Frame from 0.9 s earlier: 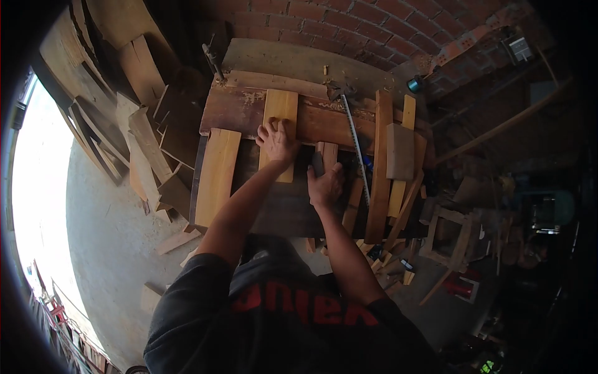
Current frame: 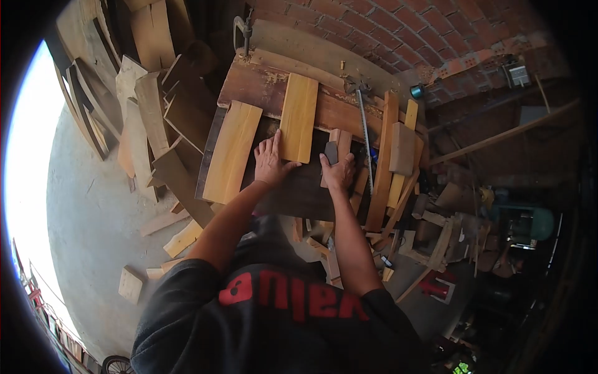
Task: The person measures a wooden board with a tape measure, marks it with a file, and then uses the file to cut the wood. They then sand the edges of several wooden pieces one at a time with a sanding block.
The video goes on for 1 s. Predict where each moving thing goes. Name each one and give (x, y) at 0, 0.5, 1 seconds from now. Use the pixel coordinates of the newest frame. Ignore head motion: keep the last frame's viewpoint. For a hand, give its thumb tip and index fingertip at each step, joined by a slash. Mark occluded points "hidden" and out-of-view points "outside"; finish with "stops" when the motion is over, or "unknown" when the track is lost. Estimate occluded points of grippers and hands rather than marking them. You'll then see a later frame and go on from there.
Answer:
yellow rectangular wooden board: (298, 119) (297, 112) (297, 103)
wooden sanding block with dark sandpaper: (336, 155) (307, 119) (313, 84)
left hand: (300, 165)/(276, 129) (297, 163)/(276, 130) (301, 145)/(281, 120)
right hand: (323, 156)/(346, 157) (296, 126)/(319, 122) (303, 90)/(324, 86)

